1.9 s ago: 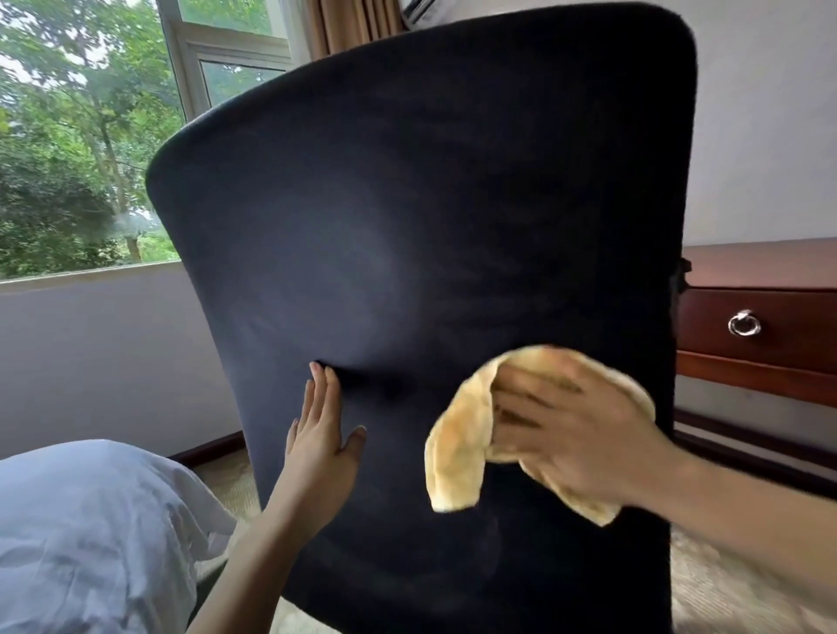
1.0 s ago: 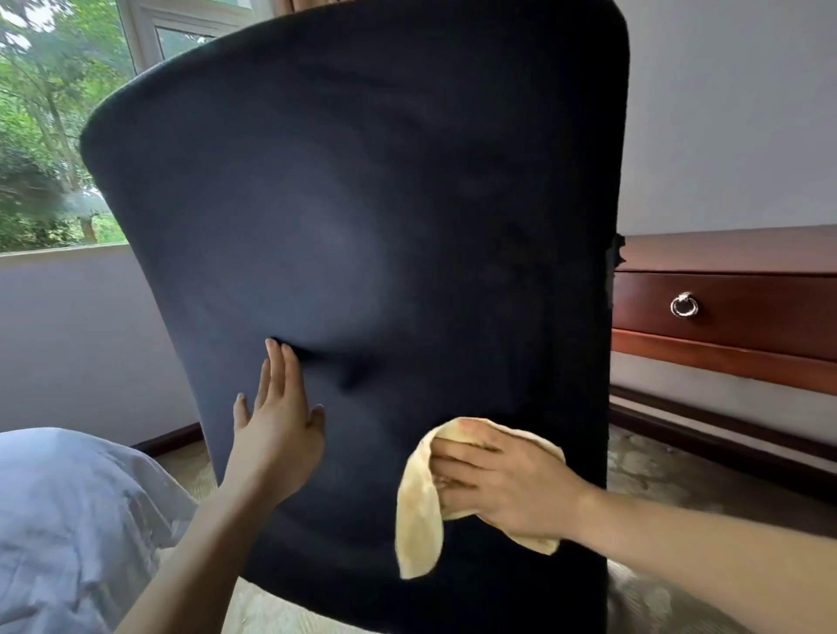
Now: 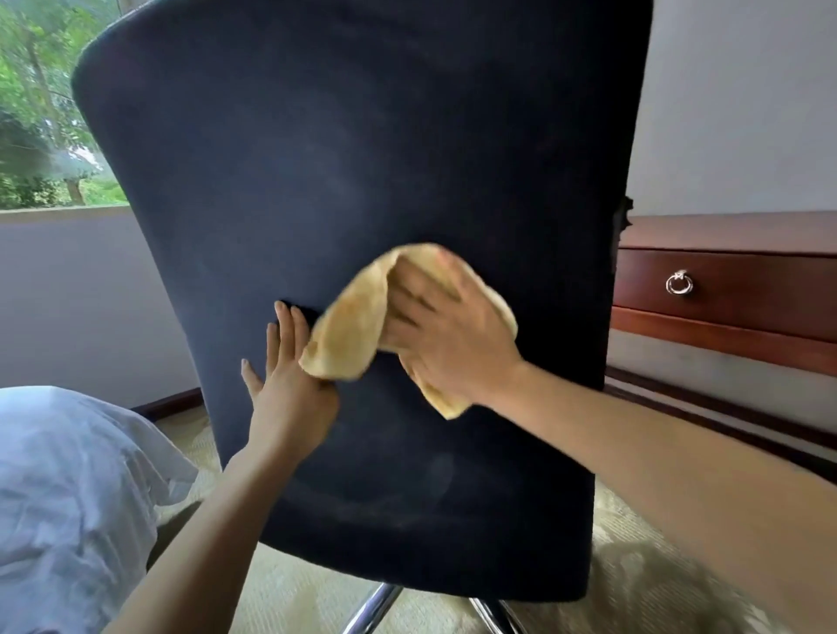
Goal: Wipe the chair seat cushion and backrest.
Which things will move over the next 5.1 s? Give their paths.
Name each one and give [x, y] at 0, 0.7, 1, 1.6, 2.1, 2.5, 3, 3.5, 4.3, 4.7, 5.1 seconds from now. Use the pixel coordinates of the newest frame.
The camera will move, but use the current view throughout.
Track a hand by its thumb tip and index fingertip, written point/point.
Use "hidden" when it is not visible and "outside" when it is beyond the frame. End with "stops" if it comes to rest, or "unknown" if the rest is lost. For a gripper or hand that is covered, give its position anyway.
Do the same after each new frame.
yellow cleaning cloth: [386, 314] [484, 260] [411, 177] [411, 504] [396, 352] [296, 402] [386, 548] [284, 401] [317, 563] [314, 483] [202, 405]
left hand: [315, 369]/[288, 302] [338, 399]/[318, 318] [336, 398]/[321, 318] [299, 462]/[278, 397] [295, 513]/[271, 449] [274, 528]/[247, 468] [283, 551]/[250, 501] [302, 585]/[272, 539] [278, 623]/[242, 579] [285, 613]/[252, 566] [238, 602]/[213, 545]
right hand: [407, 342]/[378, 309] [483, 278]/[473, 243] [407, 220]/[402, 168] [441, 503]/[424, 487] [406, 363]/[393, 331] [312, 420]/[292, 393] [412, 536]/[381, 523] [297, 416]/[267, 383] [339, 562]/[301, 550] [334, 482]/[317, 461] [221, 430]/[190, 402]

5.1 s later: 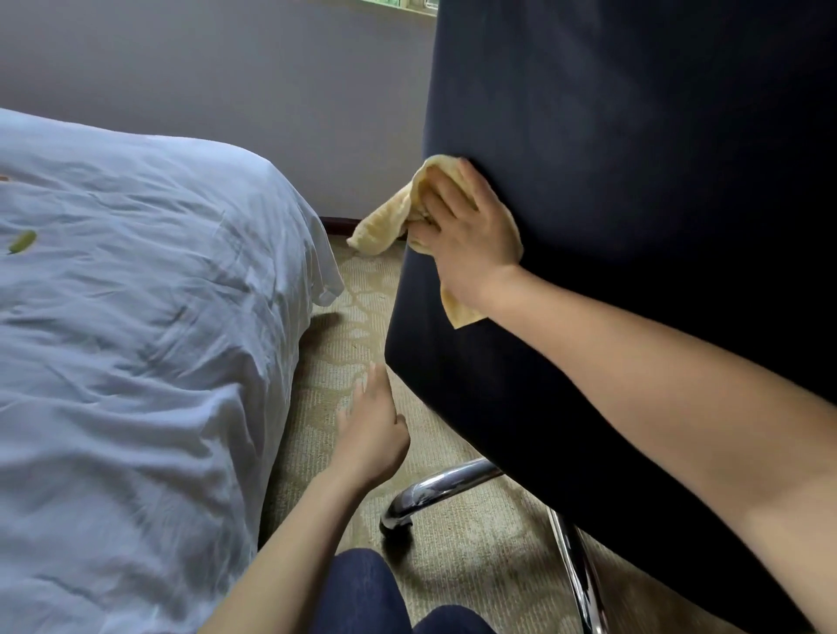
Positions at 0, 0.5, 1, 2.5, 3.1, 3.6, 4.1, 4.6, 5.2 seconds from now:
yellow cleaning cloth: [416, 216] [418, 373] [551, 342] outside [666, 512] outside outside [736, 479] [613, 190]
left hand: [387, 414]/[378, 355] [379, 386]/[373, 325] [459, 390]/[448, 322] [626, 402]/[715, 319] [594, 392]/[701, 317] [607, 395]/[710, 321] [623, 393]/[731, 321] [618, 388]/[682, 315] [544, 348]/[524, 270]
right hand: [425, 250]/[405, 208] [443, 398]/[413, 371] [593, 355]/[560, 324] outside [707, 507]/[684, 482] outside outside [780, 471]/[746, 446] [647, 204]/[622, 161]

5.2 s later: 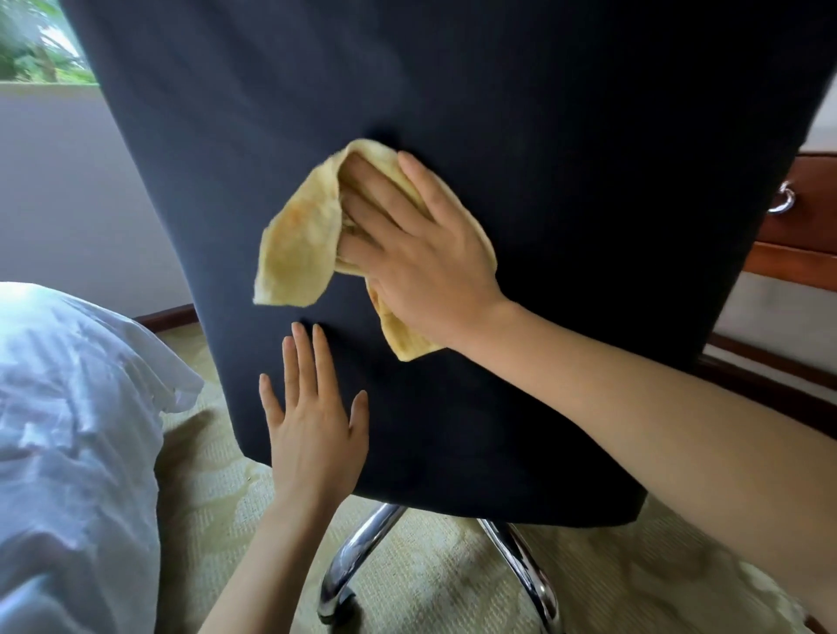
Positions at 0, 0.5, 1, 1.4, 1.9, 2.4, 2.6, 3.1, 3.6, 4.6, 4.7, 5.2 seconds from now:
yellow cleaning cloth: [333, 235] [452, 474] [385, 302] [358, 426] [385, 327] [170, 206] [154, 257] [226, 420] [336, 500] [223, 311] [248, 353] [413, 519]
left hand: [359, 383]/[303, 324] [349, 405]/[313, 334] [323, 404]/[292, 337] [281, 437]/[242, 363] [288, 436]/[251, 361] [215, 438]/[184, 363] [190, 451]/[146, 380] [187, 498]/[147, 426] [271, 464]/[243, 384] [250, 466]/[217, 386] [243, 470]/[214, 390] [377, 390]/[342, 337]
right hand: [362, 240]/[332, 209] [495, 444]/[468, 427] [411, 308]/[381, 271] [390, 428]/[374, 412] [415, 315]/[387, 298] [191, 226]/[164, 186] [169, 262]/[148, 232] [251, 441]/[225, 418] [378, 503]/[334, 492] [250, 331]/[218, 296] [270, 387]/[237, 362] [459, 520]/[427, 498]

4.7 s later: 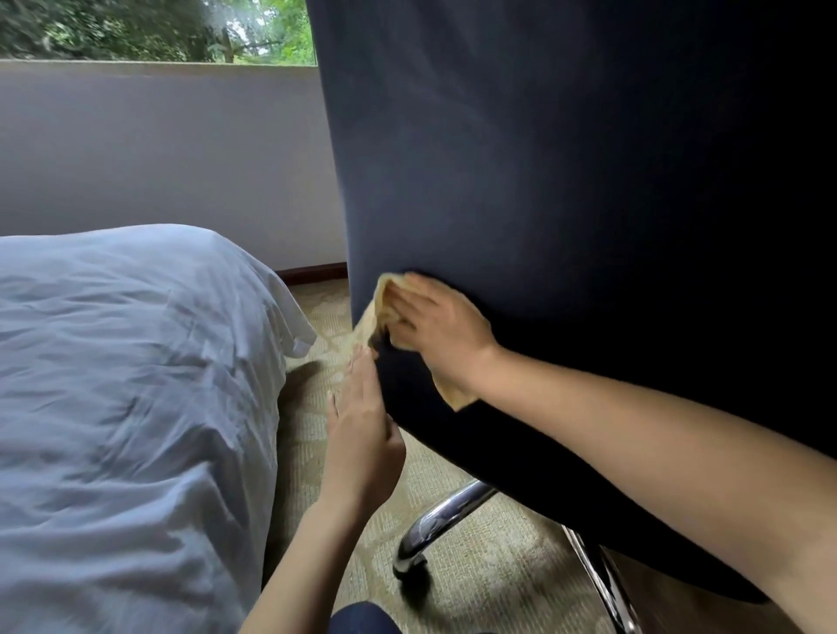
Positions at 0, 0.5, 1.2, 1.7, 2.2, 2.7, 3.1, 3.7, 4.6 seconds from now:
yellow cleaning cloth: [386, 314] [511, 509] [528, 248] [528, 481] [738, 480] outside [732, 367] [553, 401] outside
left hand: [372, 418]/[359, 340] [516, 371]/[490, 312] [536, 377]/[527, 305] [543, 386]/[553, 328] [623, 422]/[651, 360] [600, 449]/[662, 369] [576, 447]/[659, 381] [536, 306]/[522, 217] outside
right hand: [401, 349]/[375, 320] [561, 525]/[529, 493] [554, 275]/[519, 234] [582, 517]/[537, 485] [814, 476]/[761, 459] outside [791, 359]/[743, 329] [585, 366]/[565, 329] outside

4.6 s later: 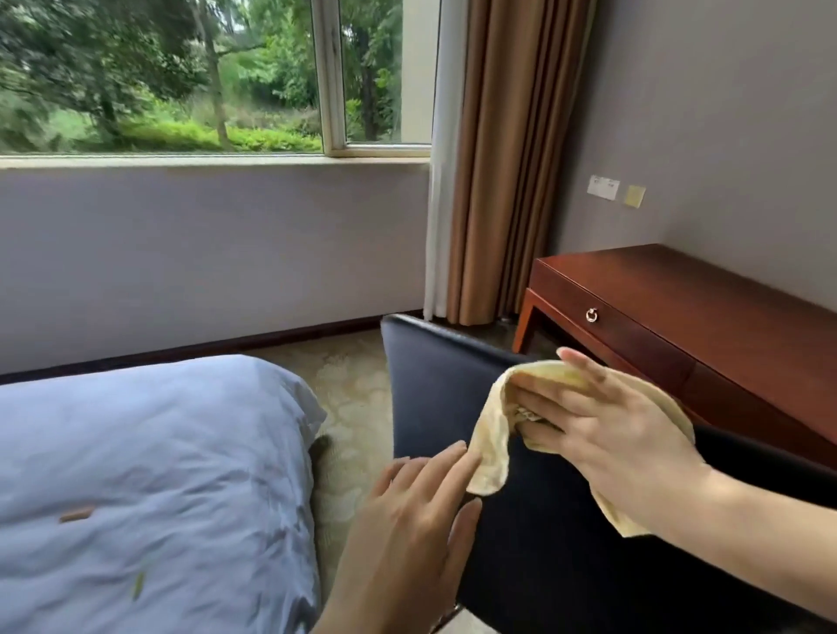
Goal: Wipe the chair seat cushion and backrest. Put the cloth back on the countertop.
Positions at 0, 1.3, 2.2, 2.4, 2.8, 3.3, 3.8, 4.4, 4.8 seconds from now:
yellow cleaning cloth: [523, 418] outside [503, 461] [504, 465] [780, 508] hidden hidden hidden hidden
black swivel office chair: [562, 503] [642, 512] [538, 406] [536, 391] [540, 364] [540, 364] hidden hidden hidden
left hand: [476, 501]/[486, 459] [686, 419]/[549, 384] [480, 366]/[445, 339] [484, 359]/[444, 330] [814, 411]/[804, 384] unknown
right hand: [539, 418]/[488, 402] outside [490, 444]/[501, 388] [500, 443]/[506, 388] [776, 483]/[789, 425] unknown

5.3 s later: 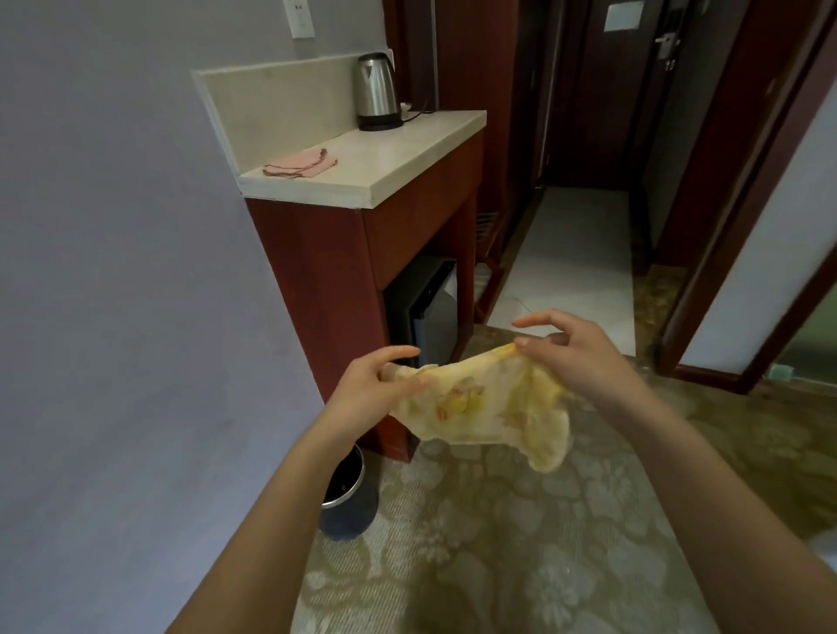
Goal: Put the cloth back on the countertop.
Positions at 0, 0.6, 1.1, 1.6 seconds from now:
yellow cleaning cloth: [481, 405] [410, 166] [346, 127] [365, 160]
left hand: [425, 373]/[428, 354] [405, 132]/[403, 151] [358, 91]/[353, 102] [369, 161]/[354, 165]
right hand: [514, 338]/[508, 323] [417, 133]/[412, 128] [347, 103]/[341, 103] [377, 153]/[356, 144]

